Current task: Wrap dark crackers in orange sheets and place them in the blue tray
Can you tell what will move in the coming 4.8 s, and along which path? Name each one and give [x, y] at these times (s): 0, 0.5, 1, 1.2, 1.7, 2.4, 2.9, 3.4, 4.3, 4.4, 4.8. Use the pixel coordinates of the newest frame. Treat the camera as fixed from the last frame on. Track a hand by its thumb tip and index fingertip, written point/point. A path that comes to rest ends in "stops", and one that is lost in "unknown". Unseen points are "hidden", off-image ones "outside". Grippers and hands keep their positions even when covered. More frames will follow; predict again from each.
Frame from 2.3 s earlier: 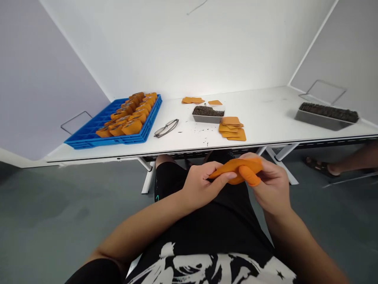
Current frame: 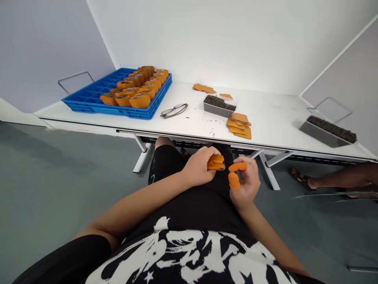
orange paper wrapper: [216, 163] [212, 162] [210, 166] [211, 174] [209, 166] [207, 165] [204, 161] [201, 159] [199, 157] [199, 158] [198, 162]
left hand: [213, 169]/[219, 160] [218, 167]/[225, 155] [220, 176]/[226, 165] [220, 184]/[223, 177] [219, 184]/[222, 156] [216, 174]/[215, 164] [214, 166]/[211, 162] [213, 160]/[207, 159] [205, 162]/[204, 150] [204, 163]/[203, 153] [203, 165]/[204, 157]
right hand: [227, 171]/[229, 166] [220, 174]/[221, 163] [211, 174]/[210, 169] [206, 179]/[212, 183] [208, 177]/[208, 177] [208, 181]/[211, 177] [220, 171]/[213, 165] [220, 176]/[219, 168] [215, 179]/[213, 170] [215, 179]/[213, 171] [221, 182]/[213, 164]

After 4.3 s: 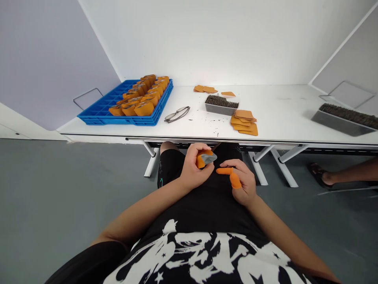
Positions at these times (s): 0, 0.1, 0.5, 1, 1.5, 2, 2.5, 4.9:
left hand: [211, 163]/[208, 151] [210, 163]/[208, 154] [210, 165]/[209, 157] [212, 169]/[214, 151] [211, 166]/[211, 154] [212, 167]/[213, 157] [221, 166]/[211, 165] [213, 163]/[206, 164]
right hand: [222, 179]/[220, 171] [222, 180]/[220, 171] [229, 182]/[219, 164] [219, 171]/[211, 159] [220, 174]/[213, 160] [222, 171]/[214, 165] [221, 175]/[215, 168] [227, 98]/[232, 97]

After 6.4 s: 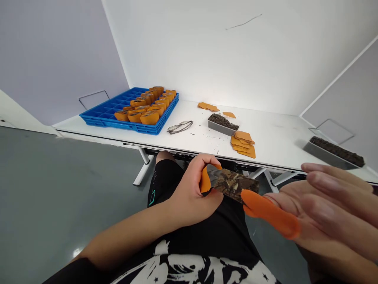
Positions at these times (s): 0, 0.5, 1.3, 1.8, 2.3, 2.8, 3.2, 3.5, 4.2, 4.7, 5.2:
orange paper wrapper: [208, 179] [207, 185] [210, 190] [211, 194] [213, 195] [220, 184] [216, 176] [217, 176] [217, 178] [221, 187] [220, 181]
dark cracker: hidden hidden [226, 192] [214, 192] hidden hidden hidden hidden hidden hidden hidden
left hand: [217, 195]/[219, 170] [218, 196]/[217, 172] [217, 200]/[219, 179] [218, 209]/[224, 192] [220, 212]/[228, 183] [219, 195]/[224, 192] [216, 187]/[222, 188] [217, 189]/[223, 192] [217, 191]/[223, 194] [219, 198]/[224, 199] [221, 193]/[223, 195]

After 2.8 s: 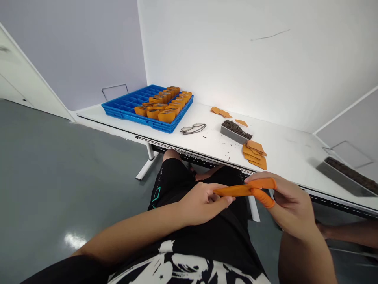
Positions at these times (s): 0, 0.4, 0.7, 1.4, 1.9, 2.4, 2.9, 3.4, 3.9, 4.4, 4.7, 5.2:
orange paper wrapper: [234, 191] [230, 182] [231, 183] [231, 185] [234, 193] [232, 188] [229, 192] [222, 194] [219, 199] [223, 196] [222, 188] [219, 185]
left hand: [232, 201]/[236, 200] [230, 193]/[234, 195] [232, 196]/[235, 199] [232, 197]/[235, 201] [235, 205]/[236, 206] [234, 200]/[233, 203] [232, 199]/[228, 193] [228, 194]/[221, 196] [229, 195]/[220, 197] [225, 199]/[221, 198] [223, 191]/[217, 191] [220, 181]/[215, 184]
right hand: [256, 192]/[249, 188] [287, 198]/[283, 199] [272, 193]/[270, 187] [260, 197]/[256, 187] [257, 195]/[250, 193] [245, 198]/[242, 188] [243, 194]/[241, 191] [231, 198]/[225, 195] [227, 198]/[227, 204] [235, 193]/[230, 186] [226, 194]/[223, 188] [227, 190]/[225, 182]

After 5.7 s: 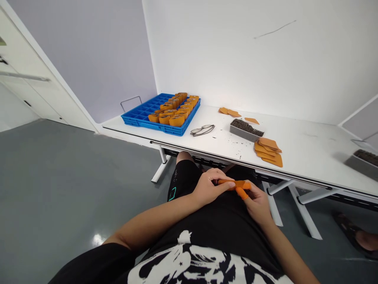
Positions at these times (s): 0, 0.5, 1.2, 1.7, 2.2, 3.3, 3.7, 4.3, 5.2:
left hand: [236, 185]/[234, 181] [235, 187]/[229, 187] [234, 187]/[225, 188] [234, 186]/[227, 186] [232, 184]/[226, 186] [235, 190]/[226, 192] [232, 184]/[232, 186] [234, 195]/[230, 193] [232, 186]/[230, 187]
right hand: [237, 190]/[234, 184] [229, 194]/[226, 188] [236, 191]/[232, 185] [234, 193]/[230, 186] [238, 190]/[235, 185] [237, 190]/[234, 184] [239, 189]/[237, 182] [237, 194]/[235, 189] [238, 192]/[236, 187]

